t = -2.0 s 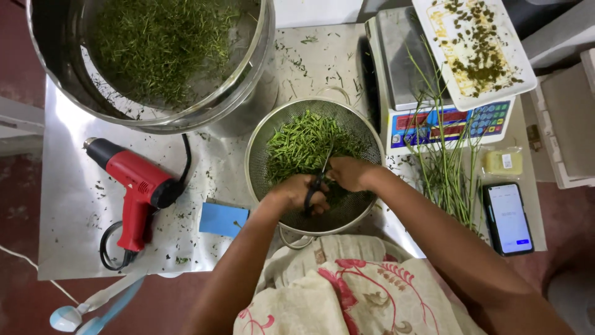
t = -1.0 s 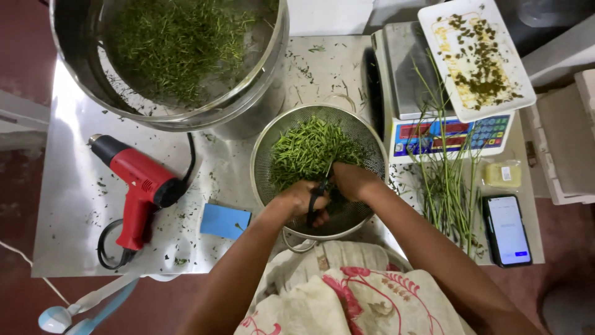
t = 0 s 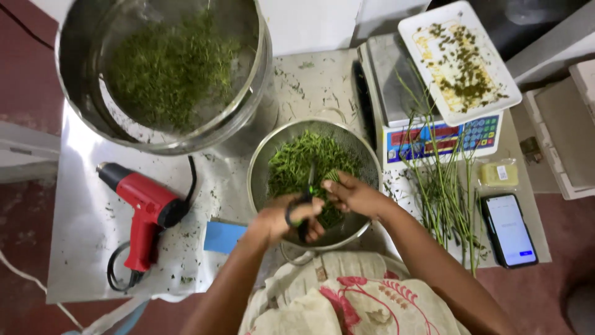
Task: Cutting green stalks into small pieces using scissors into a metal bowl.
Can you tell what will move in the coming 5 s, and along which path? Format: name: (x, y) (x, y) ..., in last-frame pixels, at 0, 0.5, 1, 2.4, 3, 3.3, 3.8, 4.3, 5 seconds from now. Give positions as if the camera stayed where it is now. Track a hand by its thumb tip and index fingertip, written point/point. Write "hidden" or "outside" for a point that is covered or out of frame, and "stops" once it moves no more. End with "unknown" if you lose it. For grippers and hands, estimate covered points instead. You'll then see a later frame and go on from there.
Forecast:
black-handled scissors: (308, 194) (302, 165) (308, 162) (301, 155) (306, 174) (316, 201) (319, 198) stops
small bunch of short green stalks: (332, 178) (323, 194) (324, 184) (327, 187) (339, 171) (341, 163) (329, 174) (329, 172) (327, 179)
left hand: (322, 204)/(321, 205) (325, 187)/(316, 169) (326, 184)/(320, 167) (327, 180)/(316, 161) (322, 189)/(312, 172) (328, 228)/(313, 197) (317, 222)/(317, 212) (329, 217)/(324, 210) (327, 218)/(327, 215)
right hand: (328, 184)/(322, 188) (322, 199)/(329, 165) (322, 197)/(341, 158) (320, 194)/(318, 192) (337, 182)/(336, 183) (344, 177)/(342, 180) (333, 188)/(336, 196) (334, 185)/(340, 191) (328, 190)/(337, 194)

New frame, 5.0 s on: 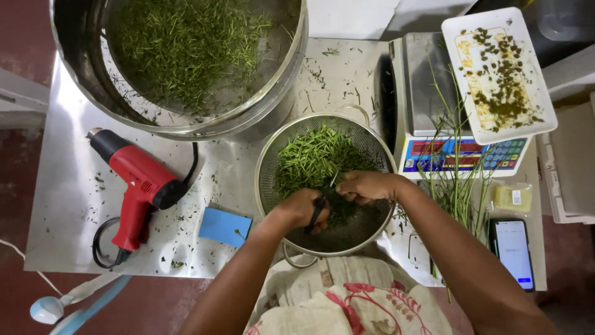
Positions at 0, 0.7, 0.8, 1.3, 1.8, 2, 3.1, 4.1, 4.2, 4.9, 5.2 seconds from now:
black-handled scissors: (326, 193) (325, 194) (325, 194) (324, 195) (324, 192) (323, 195) (315, 179) (325, 193) (325, 191) (326, 191) (321, 188)
left hand: (331, 218)/(330, 215) (428, 240)/(418, 231) (436, 238)/(426, 232) (334, 211)/(331, 207) (336, 212)/(332, 205) (334, 210)/(331, 211) (325, 203)/(323, 196) (316, 216)/(321, 198) (316, 216)/(320, 200) (323, 220)/(320, 206) (327, 213)/(319, 204)
right hand: (337, 190)/(346, 196) (381, 190)/(384, 188) (387, 190)/(391, 191) (334, 183)/(343, 189) (336, 190)/(344, 191) (339, 190)/(344, 191) (343, 181)/(346, 185) (342, 186)/(338, 193) (340, 186)/(338, 194) (340, 183)/(345, 191) (337, 169)/(341, 180)

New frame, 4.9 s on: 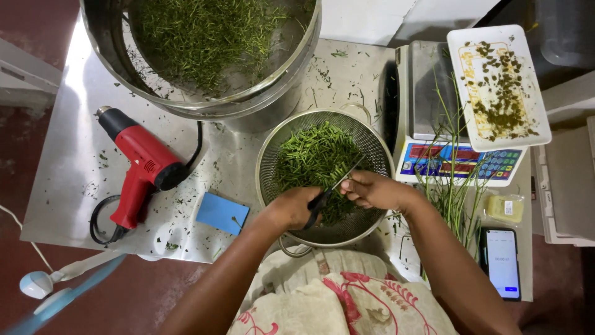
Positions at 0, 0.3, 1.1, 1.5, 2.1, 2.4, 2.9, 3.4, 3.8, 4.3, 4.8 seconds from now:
small bunch of short green stalks: (341, 180) (341, 171) (338, 184) (338, 182) (340, 184) (340, 180) (346, 163) hidden hidden hidden hidden
left hand: (323, 219)/(322, 206) (328, 212)/(320, 203) (326, 219)/(331, 211) (328, 212)/(330, 207) (329, 208)/(331, 203) (328, 211)/(326, 206) (329, 200)/(326, 200) (330, 202)/(327, 199) (328, 205)/(329, 197) (326, 207)/(328, 198) (328, 202)/(330, 196)
right hand: (343, 184)/(348, 192) (342, 170)/(345, 181) (339, 188)/(343, 195) (340, 180)/(343, 188) (339, 178)/(344, 187) (341, 172)/(343, 186) (345, 168)/(348, 173) (338, 166)/(336, 161) (346, 160)/(352, 153) (339, 164)/(342, 160) (333, 169)/(333, 166)

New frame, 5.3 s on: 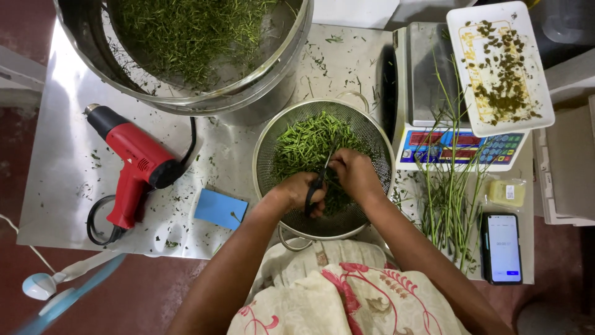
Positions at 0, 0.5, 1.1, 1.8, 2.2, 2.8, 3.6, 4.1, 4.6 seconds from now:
black-handled scissors: (322, 177) (323, 177) (321, 172) (309, 173) (316, 175) (328, 180) (313, 171) (309, 169) (312, 174)
left hand: (326, 196)/(328, 190) (328, 197)/(331, 190) (327, 193)/(331, 187) (319, 199)/(315, 185) (323, 200)/(318, 191) (335, 204)/(331, 187) (323, 191)/(326, 183) stops
right hand: (331, 163)/(330, 160) (333, 167)/(334, 166) (358, 180)/(359, 179) (342, 193)/(345, 185) (348, 175)/(348, 167) (343, 164)/(346, 160) (360, 151)/(360, 135) (352, 185)/(356, 172) (352, 180)/(352, 177)

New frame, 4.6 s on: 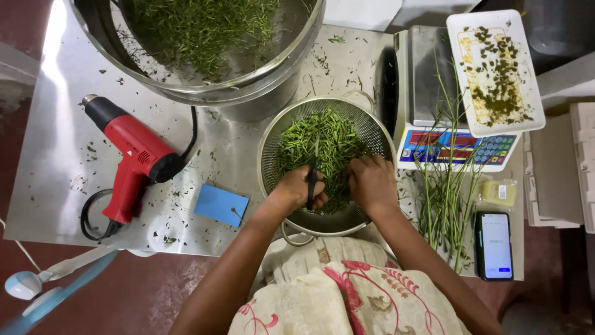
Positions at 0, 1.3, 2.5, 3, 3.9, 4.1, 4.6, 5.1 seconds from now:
black-handled scissors: (313, 170) (321, 180) (314, 173) (306, 167) (318, 178) (329, 177) (321, 185) (323, 177)
left hand: (325, 186)/(325, 179) (327, 196)/(330, 191) (324, 194)/(326, 190) (319, 191)/(321, 184) (329, 202)/(326, 183) (337, 202)/(335, 186) (323, 204)/(323, 203) (334, 205)/(335, 196)
right hand: (353, 176)/(352, 173) (336, 158)/(335, 160) (351, 155)/(351, 151) (345, 170)/(344, 163) (352, 156)/(351, 149) (345, 158)/(346, 156) (341, 167)/(344, 165) (342, 165)/(347, 171)

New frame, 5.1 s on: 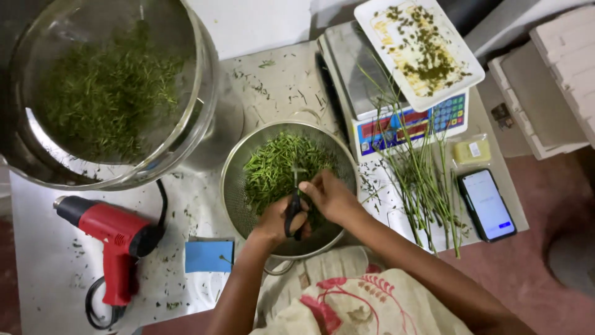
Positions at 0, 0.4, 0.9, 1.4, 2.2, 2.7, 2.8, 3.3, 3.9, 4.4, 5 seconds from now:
black-handled scissors: (296, 197) (298, 202) (296, 199) (294, 211) (287, 208) (270, 226) (257, 235) (217, 272) (229, 241) (233, 243) (238, 246)
bunch of long green stalks: (420, 179) (420, 179) (420, 179) (420, 179) (420, 179) (420, 179) (420, 179) (420, 179) (420, 179) (422, 184) (402, 173)
left hand: (314, 221)/(314, 211) (321, 228)/(313, 219) (313, 217)/(309, 207) (300, 230)/(304, 214) (295, 225)/(295, 226) (282, 247)/(275, 221) (275, 259)/(261, 227) (245, 283)/(221, 274) (237, 251)/(227, 239) (237, 238)/(230, 228) (235, 226)/(228, 218)
right hand: (303, 183)/(313, 185) (288, 200)/(296, 207) (296, 192)/(297, 198) (309, 183)/(304, 177) (303, 188)/(299, 192) (308, 175)/(316, 177) (309, 183)/(315, 184) (333, 202)/(327, 186) (398, 240)/(390, 234) (414, 223)/(452, 199) (403, 213)/(415, 199)

